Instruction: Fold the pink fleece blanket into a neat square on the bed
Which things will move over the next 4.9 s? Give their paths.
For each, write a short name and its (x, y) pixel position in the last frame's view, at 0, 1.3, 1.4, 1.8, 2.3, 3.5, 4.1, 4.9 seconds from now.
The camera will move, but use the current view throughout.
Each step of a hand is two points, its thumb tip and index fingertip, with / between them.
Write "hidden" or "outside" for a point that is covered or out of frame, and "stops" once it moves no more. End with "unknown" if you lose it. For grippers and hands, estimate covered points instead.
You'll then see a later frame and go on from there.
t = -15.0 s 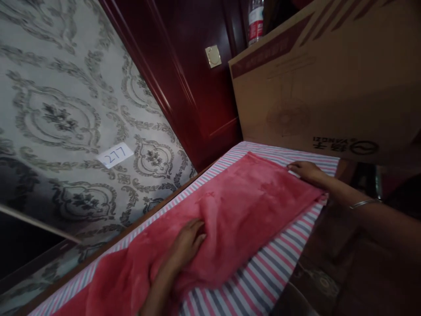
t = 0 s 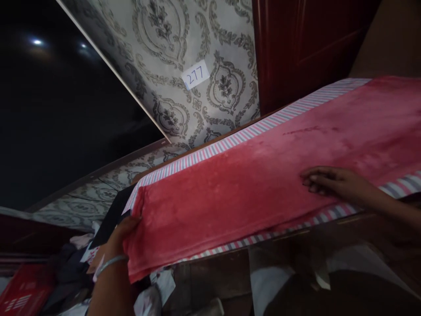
pink fleece blanket: (270, 177) (275, 179) (280, 177) (268, 173) (270, 169) (261, 165) (267, 163) (267, 165)
left hand: (140, 215)/(138, 220) (229, 242)/(236, 231) (232, 243)/(236, 232) (244, 232)/(250, 210) (266, 192)/(266, 175) (314, 141)/(302, 129) (313, 143)/(295, 129) (312, 144)/(294, 131)
right hand: (307, 179)/(302, 176) (288, 226)/(275, 227) (293, 223)/(278, 221) (306, 205)/(292, 188) (339, 147)/(330, 138) (368, 135)/(360, 124) (347, 96)/(345, 88) (369, 90)/(370, 84)

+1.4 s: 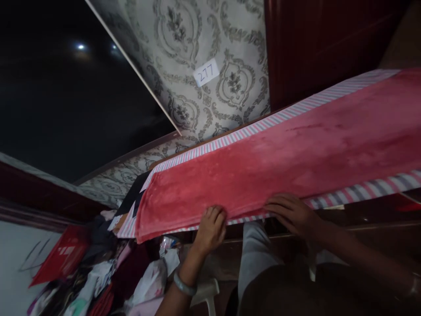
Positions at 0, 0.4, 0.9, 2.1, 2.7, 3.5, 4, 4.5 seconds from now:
pink fleece blanket: (270, 169) (261, 165) (266, 162) (260, 159) (267, 157) (267, 159) (263, 153) (263, 154)
left hand: (222, 220)/(227, 212) (234, 213)/(241, 196) (259, 183)/(262, 168) (314, 138)/(305, 125) (313, 139)/(298, 125) (312, 141)/(297, 126) (311, 139)/(297, 125) (308, 138)/(302, 123)
right hand: (275, 207)/(263, 205) (293, 195)/(282, 179) (339, 144)/(333, 135) (374, 132)/(370, 121) (360, 91)/(362, 82) (391, 84)/(394, 77) outside outside

